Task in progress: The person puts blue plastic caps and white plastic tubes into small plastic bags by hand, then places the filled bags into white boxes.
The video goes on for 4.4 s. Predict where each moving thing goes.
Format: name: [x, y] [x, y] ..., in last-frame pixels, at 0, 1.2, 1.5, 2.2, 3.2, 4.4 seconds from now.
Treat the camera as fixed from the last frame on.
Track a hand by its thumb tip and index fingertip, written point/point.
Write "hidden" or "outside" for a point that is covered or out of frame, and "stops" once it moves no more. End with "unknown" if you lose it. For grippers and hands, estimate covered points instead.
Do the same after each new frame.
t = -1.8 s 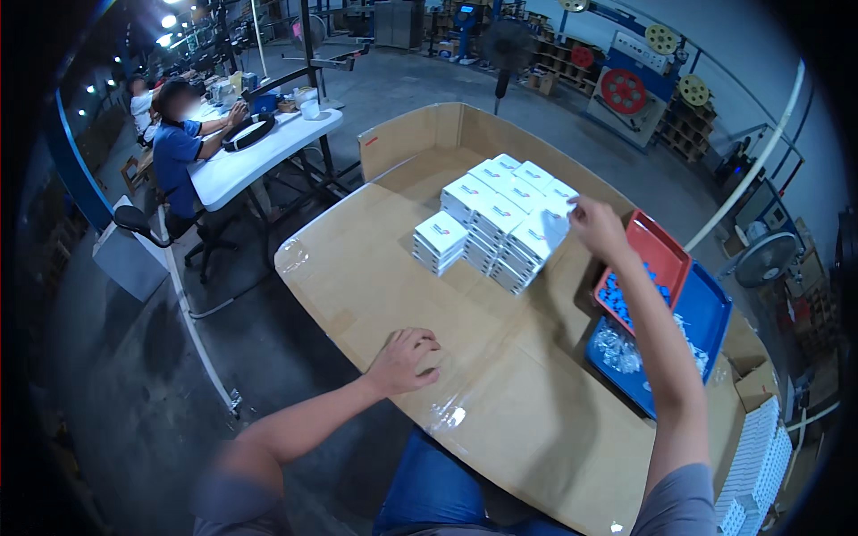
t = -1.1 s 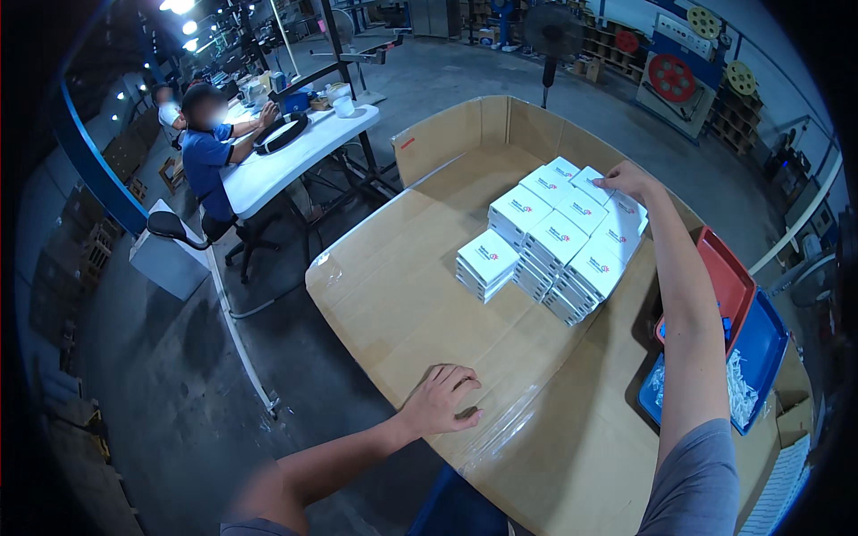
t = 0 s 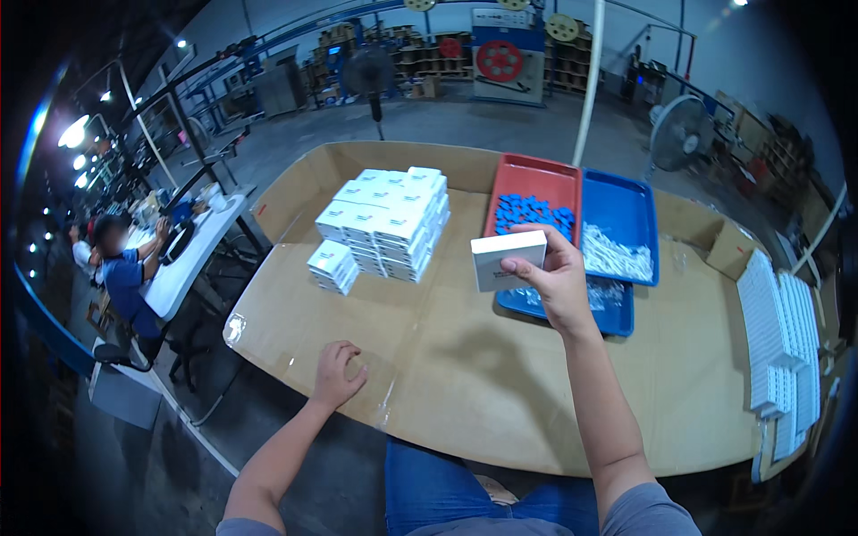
small white box: [508, 260] [547, 438] [539, 434] [541, 433] [535, 433] [534, 435]
left hand: [365, 369]/[357, 355] [535, 428]/[547, 426] [530, 424]/[544, 425] [533, 426]/[550, 431] [526, 426]/[542, 431] [525, 423]/[540, 430]
right hand: [503, 265]/[514, 232] [545, 447]/[562, 410] [527, 460]/[542, 412] [544, 459]/[546, 414] [542, 457]/[540, 416] [535, 460]/[539, 414]

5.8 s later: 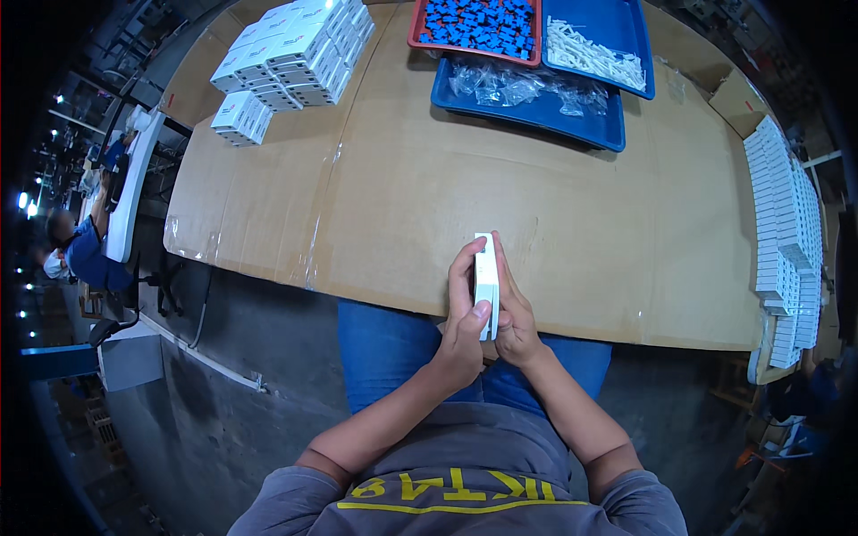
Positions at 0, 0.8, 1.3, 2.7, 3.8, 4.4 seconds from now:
small white box: [487, 284] [479, 270] [482, 282] [480, 299] [467, 278] [493, 305]
left hand: [483, 300]/[474, 241] [485, 291]/[470, 231] [479, 301]/[470, 247] [497, 333]/[479, 250] [452, 296]/[469, 234] [466, 271]/[509, 279]
right hand: [500, 320]/[492, 246] [483, 308]/[487, 258] [504, 310]/[494, 265] [480, 304]/[488, 263] [481, 306]/[484, 263] [471, 348]/[494, 271]

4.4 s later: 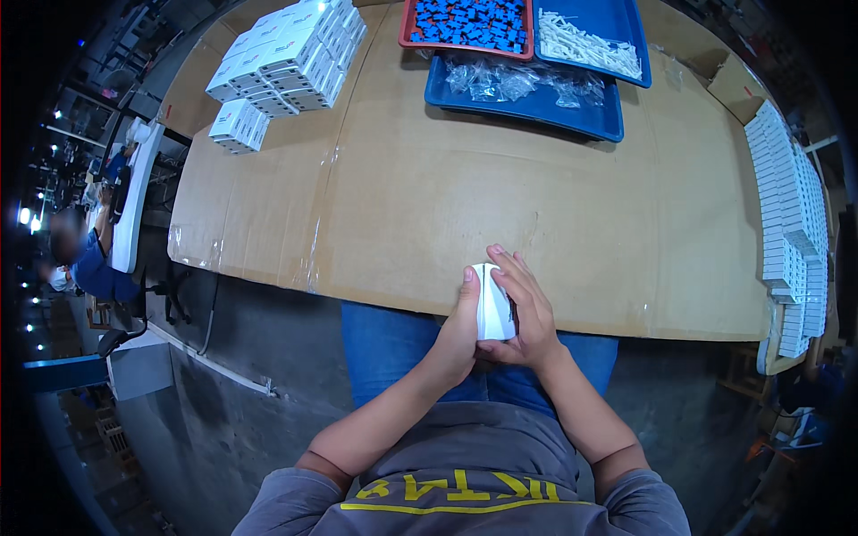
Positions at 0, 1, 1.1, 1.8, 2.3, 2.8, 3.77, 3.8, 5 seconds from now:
small white box: [493, 303] [491, 277] [483, 278] [468, 294] [467, 276] [491, 295] [464, 264] [465, 265] [483, 264]
left hand: [465, 269]/[510, 276] [513, 309]/[478, 232] [506, 307]/[473, 232] [451, 312]/[460, 252] [445, 287]/[451, 227] [460, 266]/[506, 265] [461, 261]/[457, 237] [466, 263]/[459, 239] [493, 293]/[459, 215]
right hand: [472, 347]/[492, 268] [505, 279]/[493, 260] [492, 286]/[487, 259] [479, 302]/[471, 273] [483, 305]/[489, 256] [475, 335]/[489, 262] [483, 300]/[481, 256] [484, 298]/[482, 256] [518, 262]/[499, 253]

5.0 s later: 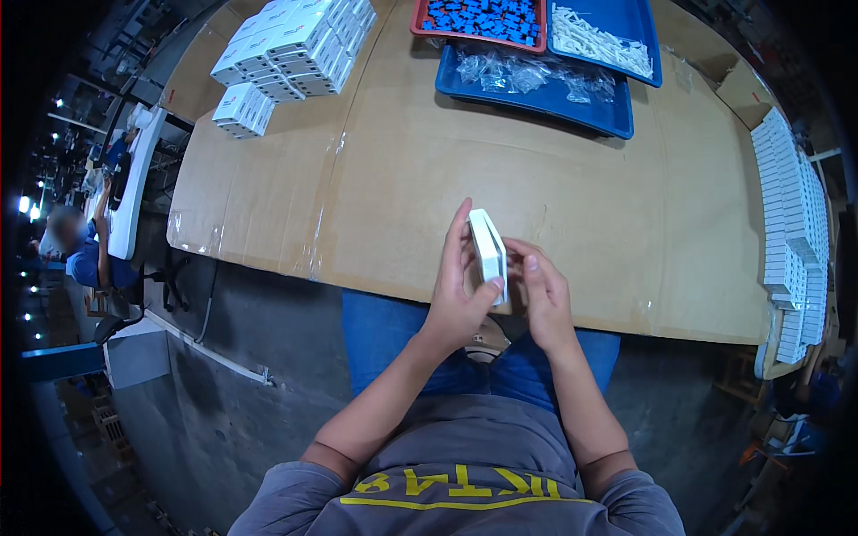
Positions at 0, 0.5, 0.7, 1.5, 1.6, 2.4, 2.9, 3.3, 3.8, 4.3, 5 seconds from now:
small white box: [489, 256] [484, 260] [477, 253] [477, 267] [477, 268] [492, 288] [498, 282] [484, 286] [480, 294] [494, 264] [503, 285]
left hand: [498, 285]/[465, 205] [465, 246]/[475, 213] [468, 255]/[463, 209] [464, 293]/[472, 221] [465, 293]/[473, 227] [483, 318]/[491, 227] [498, 318]/[483, 228] [495, 324]/[479, 234] [470, 318]/[481, 251] [495, 303]/[469, 218] [475, 254]/[517, 262]
right hand: [525, 255]/[505, 245] [487, 289]/[493, 241] [480, 293]/[485, 247] [490, 309]/[493, 262] [491, 308]/[493, 264] [527, 267]/[495, 266] [522, 267]/[506, 252] [481, 291]/[494, 247] [491, 300]/[489, 262] [513, 272]/[494, 251] [481, 321]/[507, 248]

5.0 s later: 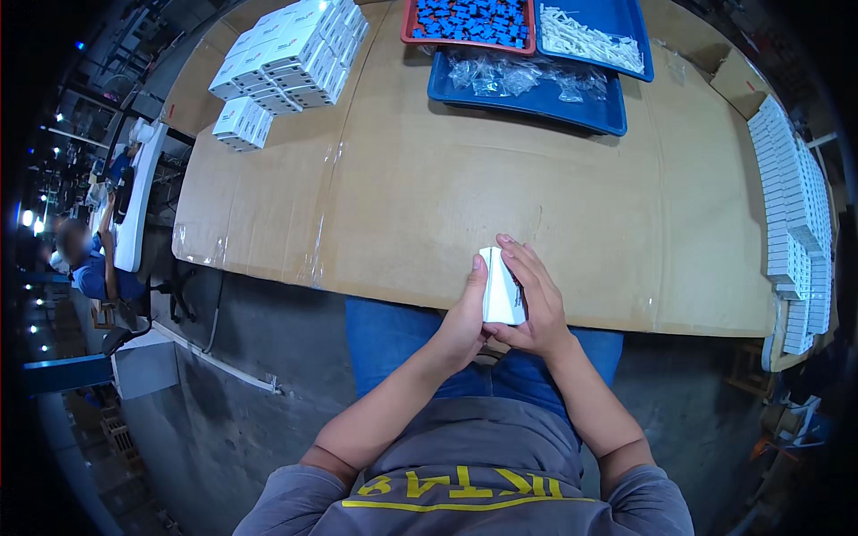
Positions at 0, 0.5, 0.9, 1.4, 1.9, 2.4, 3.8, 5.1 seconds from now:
small white box: [501, 287] [498, 284] [489, 271] [482, 278] [467, 290] [463, 264] [480, 259] [490, 261]
left hand: [473, 257]/[515, 264] [469, 250]/[510, 254] [456, 241]/[503, 250] [504, 312]/[469, 230] [440, 313]/[460, 248] [473, 306]/[442, 223] [477, 256]/[477, 235] [493, 275]/[471, 217]
right hand: [480, 323]/[504, 250] [517, 309]/[497, 246] [536, 260]/[521, 244] [482, 285]/[484, 254] [470, 302]/[473, 260] [491, 281]/[482, 252] [497, 292]/[497, 248] [522, 251]/[513, 244]

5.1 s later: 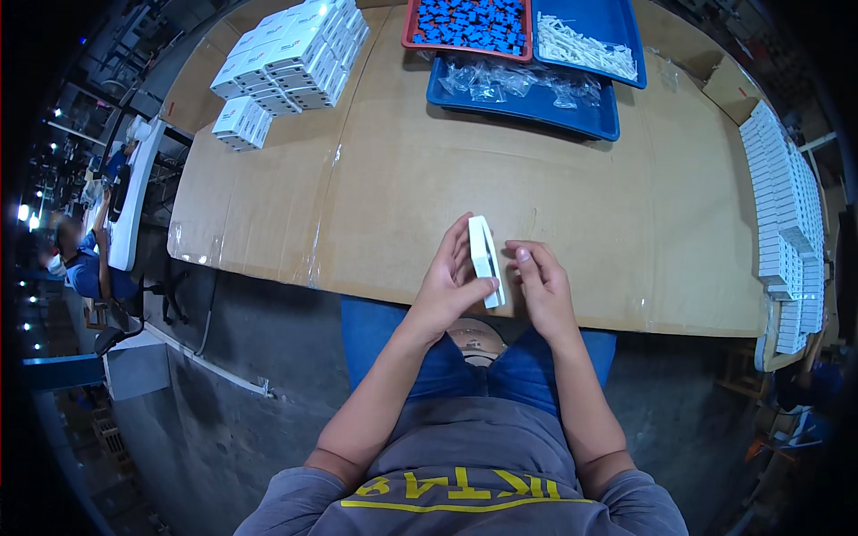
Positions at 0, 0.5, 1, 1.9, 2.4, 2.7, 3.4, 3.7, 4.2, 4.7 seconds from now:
small white box: [487, 261] [490, 258] [483, 262] [481, 273] [474, 273] [470, 270] [498, 298] [505, 291] [504, 285] [469, 259]
white box lid: hidden hidden hidden hidden hidden hidden [507, 293] [512, 279] [545, 266] [529, 278]
left hand: [490, 274]/[468, 218] [493, 260]/[482, 211] [478, 272]/[483, 222] [502, 296]/[472, 226] [460, 295]/[467, 234] [440, 259]/[466, 228] [469, 257]/[508, 273] [482, 248]/[520, 270] [472, 241]/[515, 255] [448, 283]/[460, 258]
right hand: [518, 252]/[509, 245] [492, 278]/[500, 241] [489, 290]/[496, 250] [486, 275]/[487, 244] [484, 284]/[480, 254] [474, 318]/[497, 242] [492, 330]/[497, 264] [524, 314]/[509, 257] [589, 269]/[549, 221] [525, 314]/[539, 289]

